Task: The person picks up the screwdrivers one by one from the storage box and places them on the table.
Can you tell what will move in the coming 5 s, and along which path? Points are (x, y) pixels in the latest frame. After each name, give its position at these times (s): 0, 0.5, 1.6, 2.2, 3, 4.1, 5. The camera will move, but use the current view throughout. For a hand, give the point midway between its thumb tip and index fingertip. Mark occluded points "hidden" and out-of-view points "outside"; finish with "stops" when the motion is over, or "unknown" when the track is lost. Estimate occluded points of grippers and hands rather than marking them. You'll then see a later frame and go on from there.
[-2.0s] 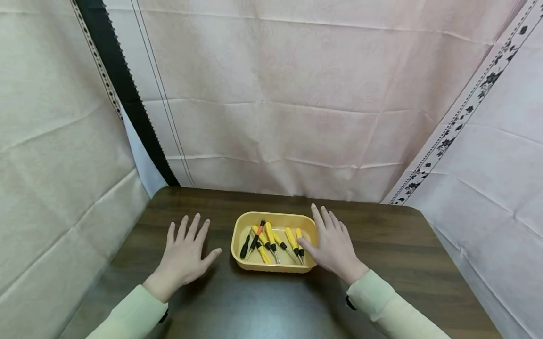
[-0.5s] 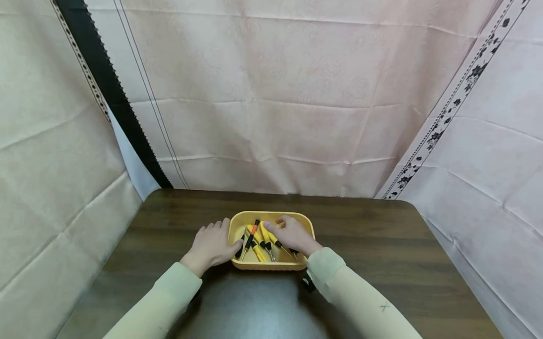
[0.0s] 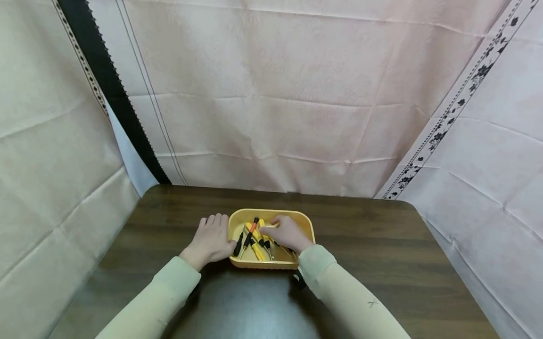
yellow screwdriver with black collar: (266, 239) (266, 239) (266, 234) (269, 234) (317, 214) (327, 233) (329, 236)
right hand: (264, 227) (263, 231) (263, 233) (264, 230) (313, 208) (324, 227) (327, 234)

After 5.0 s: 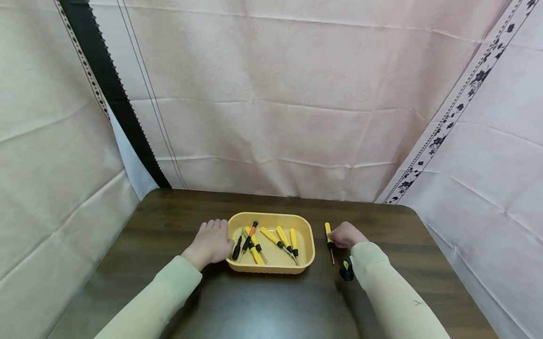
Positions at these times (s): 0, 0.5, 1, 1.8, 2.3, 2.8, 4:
right hand: (327, 239) (328, 238) (328, 239) (328, 239) (329, 237) (315, 217) (279, 225)

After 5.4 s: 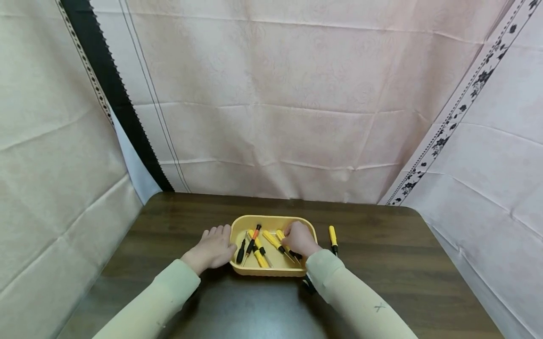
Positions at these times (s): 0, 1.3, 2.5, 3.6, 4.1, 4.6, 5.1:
yellow screwdriver with black collar: (288, 246) (303, 223) (345, 244) (341, 245) stops
right hand: (281, 241) (300, 212) (342, 236) (339, 236) (338, 236) (339, 228) (323, 219)

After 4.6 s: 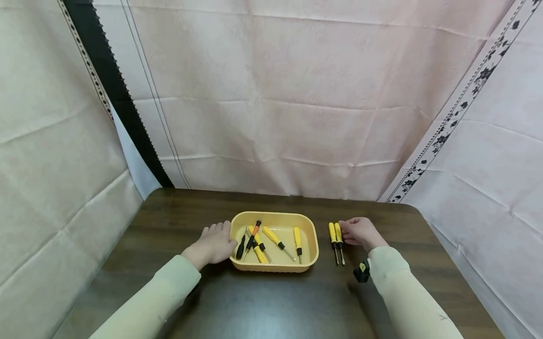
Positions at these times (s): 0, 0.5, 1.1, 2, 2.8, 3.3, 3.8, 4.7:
yellow screwdriver with black collar: (278, 243) (278, 243) (278, 243) (278, 243) (276, 245) (276, 244) (280, 231) (319, 220)
right hand: (339, 225) (323, 216) (302, 217) (277, 237) (273, 243) (271, 243) (275, 228) (315, 216)

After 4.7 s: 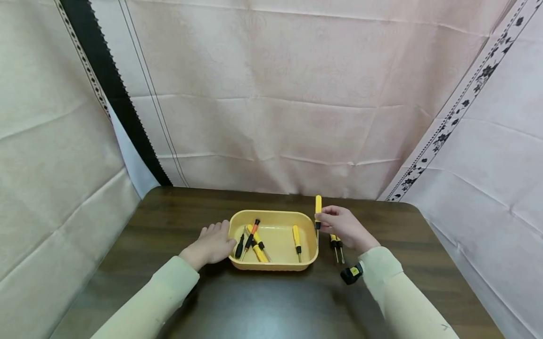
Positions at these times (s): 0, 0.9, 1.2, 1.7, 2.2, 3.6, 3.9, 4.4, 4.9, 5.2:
yellow screwdriver with black collar: (318, 219) (344, 231) (348, 237) (349, 242) (347, 242) (344, 242) (344, 242) (348, 248) stops
right hand: (315, 215) (342, 224) (345, 230) (346, 238) (344, 239) (344, 238) (345, 235) (338, 226) (320, 221) (310, 222)

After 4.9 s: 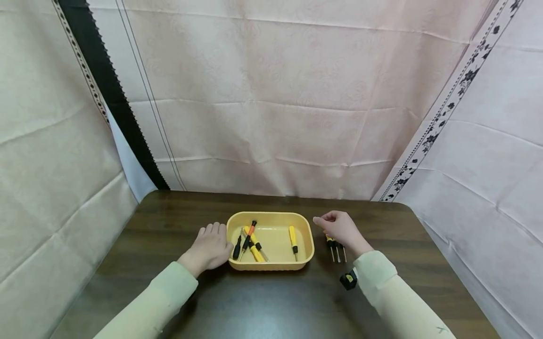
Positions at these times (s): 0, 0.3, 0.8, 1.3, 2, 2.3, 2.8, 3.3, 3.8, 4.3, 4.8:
yellow screwdriver with black collar: (294, 243) (294, 243) (294, 243) (294, 243) (287, 244) (286, 244) (286, 244) (284, 237) (309, 224) (335, 225) (349, 234)
right hand: (315, 221) (306, 222) (290, 222) (284, 226) (283, 236) (283, 240) (283, 243) (283, 234) (305, 217) (332, 217) (346, 229)

